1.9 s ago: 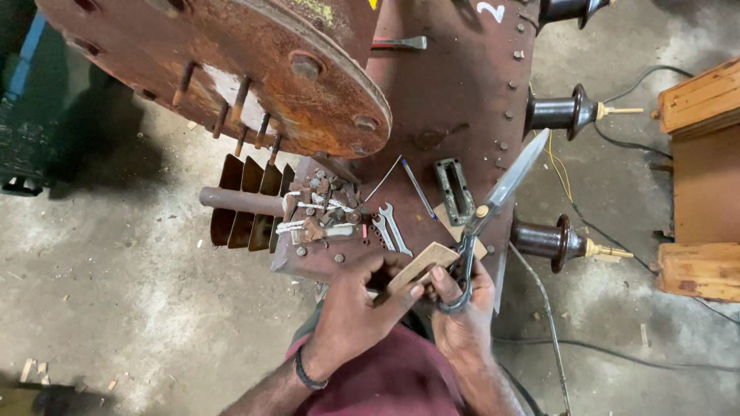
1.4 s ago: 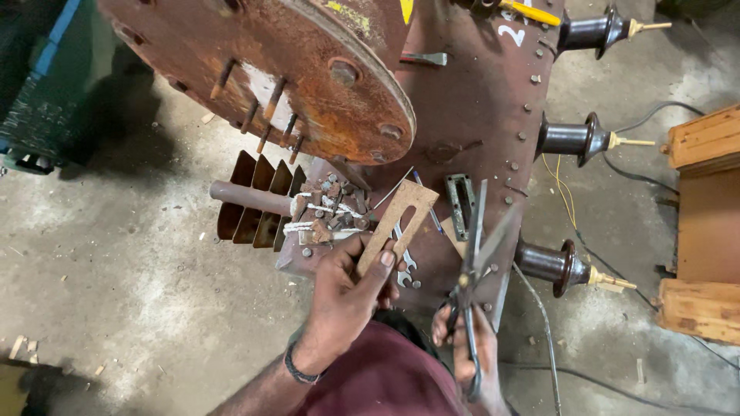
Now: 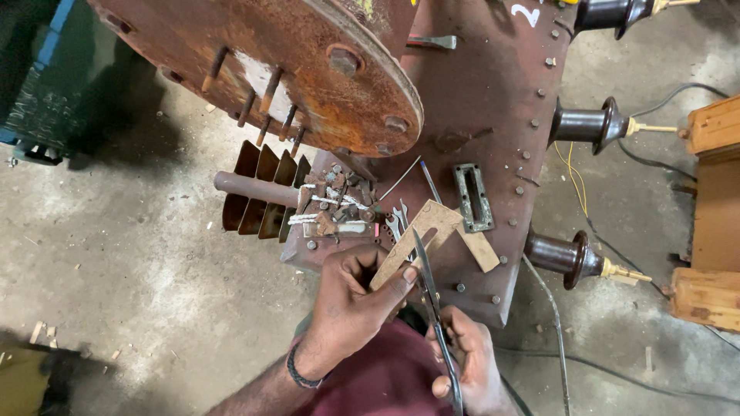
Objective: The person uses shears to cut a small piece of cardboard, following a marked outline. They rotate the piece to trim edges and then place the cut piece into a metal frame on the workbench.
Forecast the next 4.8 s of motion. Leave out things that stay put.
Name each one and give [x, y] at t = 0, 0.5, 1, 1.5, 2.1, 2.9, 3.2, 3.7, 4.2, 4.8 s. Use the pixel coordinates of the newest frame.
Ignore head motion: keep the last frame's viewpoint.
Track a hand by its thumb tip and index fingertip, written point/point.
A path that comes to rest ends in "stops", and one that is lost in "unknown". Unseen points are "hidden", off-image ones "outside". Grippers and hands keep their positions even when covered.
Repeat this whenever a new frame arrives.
large black-handled shears: [432, 306] [436, 310] [429, 314] [441, 309] [434, 311] [440, 313] [418, 330] [403, 328] [401, 334] [409, 327]
slotted cardboard gasket: [414, 246] [419, 251] [401, 238] [410, 254] [407, 266] [408, 267] [391, 284] [381, 277] [384, 283] [392, 278]
left hand: [412, 271]/[405, 288] [414, 279]/[407, 292] [397, 261]/[394, 265] [403, 276]/[377, 250] [394, 284]/[361, 265] [409, 316]/[362, 240] [381, 332]/[388, 230] [367, 300]/[377, 248] [366, 306]/[387, 245] [367, 303]/[404, 264]
right hand: [441, 389]/[433, 337] [440, 388]/[435, 340] [451, 391]/[423, 333] [486, 396]/[448, 345] [486, 401]/[446, 342] [497, 393]/[457, 357] [439, 370]/[432, 381] [419, 361]/[406, 380] [411, 369]/[414, 380] [474, 393]/[433, 350]

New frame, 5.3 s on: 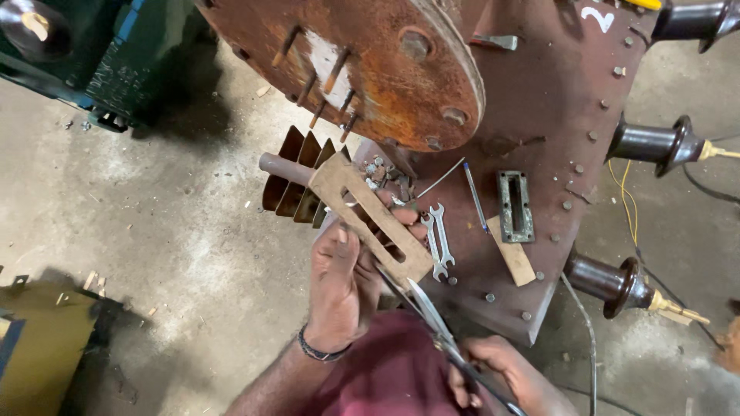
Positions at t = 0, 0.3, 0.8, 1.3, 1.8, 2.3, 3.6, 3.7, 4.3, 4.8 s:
large black-handled shears: [443, 337] [480, 325] [530, 240] [543, 265] [562, 295] [566, 270] [574, 273] [552, 283] [468, 321] [467, 325]
slotted cardboard gasket: [370, 222] [376, 231] [463, 297] [464, 295] [470, 316] [481, 310] [477, 270] [465, 255] [460, 258] [456, 262]
left hand: [349, 232]/[386, 205] [362, 232]/[375, 246] [440, 288]/[450, 282] [439, 305]/[435, 300] [449, 312]/[442, 312] [454, 319]/[453, 316] [443, 291]/[440, 288] [440, 282]/[437, 270] [448, 284]/[442, 291] [448, 288]/[438, 301]
right hand: [470, 359]/[458, 379] [513, 367]/[504, 372] [460, 309]/[478, 289] [454, 312]/[483, 298] [464, 329]/[495, 312] [474, 326]/[498, 302] [508, 335]/[516, 314] [530, 366]/[513, 327] outside/[459, 354] outside/[464, 355]

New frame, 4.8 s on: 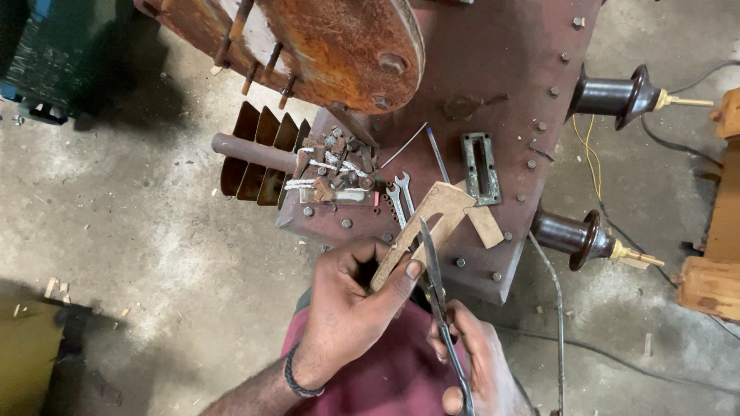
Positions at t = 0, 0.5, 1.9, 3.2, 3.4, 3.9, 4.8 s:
large black-handled shears: [437, 300] [429, 298] [433, 303] [426, 296] [433, 296] [416, 291] [419, 292]
slotted cardboard gasket: [422, 237] [413, 238] [411, 263] [393, 245] [389, 247] [390, 244] [392, 240]
left hand: [415, 265]/[406, 279] [409, 266]/[401, 282] [409, 270]/[389, 283] [370, 277]/[352, 255] [363, 269]/[363, 244] [368, 254]/[373, 245] [370, 254]/[374, 244]
right hand: [458, 398]/[436, 329] [443, 397]/[435, 340] [443, 391]/[443, 340] [477, 391]/[455, 322] [479, 391]/[456, 339] [457, 392]/[439, 332] [453, 381]/[439, 333]

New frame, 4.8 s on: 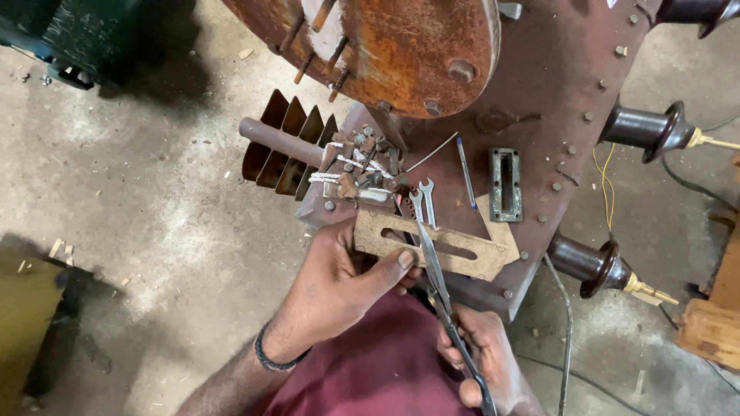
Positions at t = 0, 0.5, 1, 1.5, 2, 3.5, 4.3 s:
large black-handled shears: [441, 300] [437, 299] [438, 299] [441, 298] [437, 294] [431, 277] [497, 268]
slotted cardboard gasket: [429, 245] [424, 246] [425, 248] [423, 248] [420, 242] [428, 219] [412, 209]
left hand: [405, 256]/[409, 247] [409, 268]/[409, 264] [411, 268]/[411, 266] [410, 267]/[411, 267] [407, 264]/[407, 260] [404, 255]/[409, 247] [372, 212]/[380, 213]
right hand: [473, 393]/[453, 345] [470, 395]/[450, 339] [469, 395]/[456, 342] [475, 392]/[480, 343] [471, 391]/[474, 348] [436, 353]/[433, 339] [461, 330]/[470, 318]

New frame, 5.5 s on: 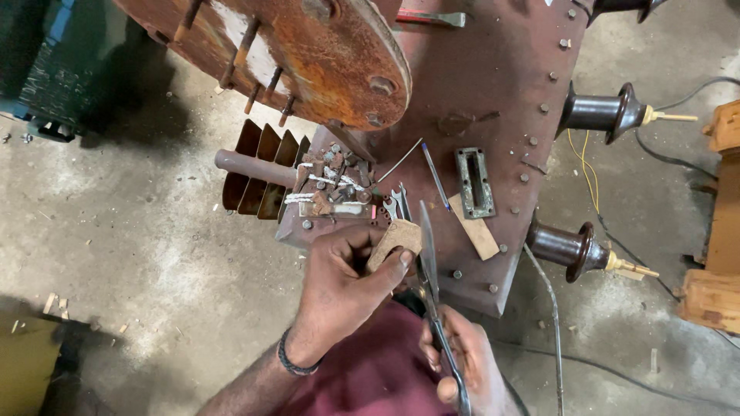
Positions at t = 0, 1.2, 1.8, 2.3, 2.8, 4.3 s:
large black-handled shears: [430, 296] [434, 296] [431, 295] [452, 307] [444, 318] [435, 297]
slotted cardboard gasket: [388, 257] [390, 281] [380, 283] [381, 249] [378, 266] [358, 211]
left hand: [407, 256]/[401, 256] [411, 266]/[410, 263] [404, 259]/[400, 268] [389, 264]/[373, 224] [386, 283]/[396, 239] [392, 251]/[398, 253]
right hand: [456, 394]/[427, 342] [430, 387]/[440, 348] [427, 379]/[440, 347] [502, 398]/[469, 331] [490, 396]/[480, 330] [460, 392]/[440, 352]

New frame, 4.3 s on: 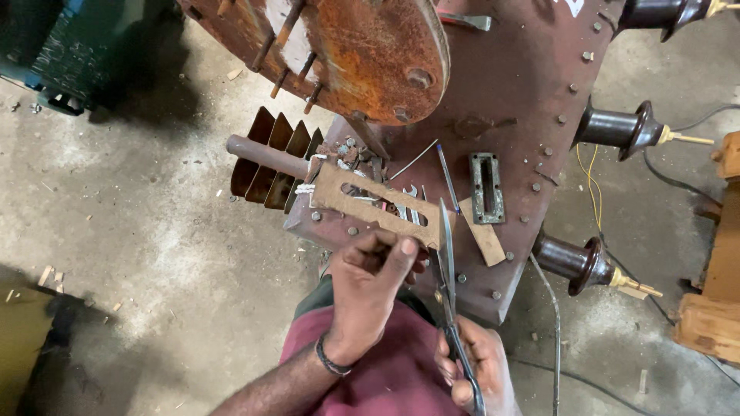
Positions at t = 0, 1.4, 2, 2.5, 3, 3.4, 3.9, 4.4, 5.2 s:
large black-handled shears: [446, 298] [441, 304] [452, 308] [456, 305] [448, 321] [437, 330] [431, 321] [435, 330] [449, 331]
slotted cardboard gasket: [378, 206] [374, 231] [388, 227] [397, 220] [380, 243] [393, 224] [360, 250] [388, 230] [370, 187]
left hand: [409, 248]/[414, 250] [408, 260]/[409, 265] [412, 262]/[411, 274] [431, 263]/[425, 272] [424, 275]/[428, 220] [410, 277]/[428, 246] [404, 284]/[412, 240] [405, 284]/[428, 253] [377, 233]/[407, 223]
right hand: [467, 392]/[446, 353] [461, 383]/[449, 357] [480, 400]/[478, 364] [475, 393]/[469, 358] [499, 393]/[470, 374] [449, 366]/[452, 378] [482, 387]/[438, 366] [488, 398]/[457, 376] [477, 372]/[461, 377]

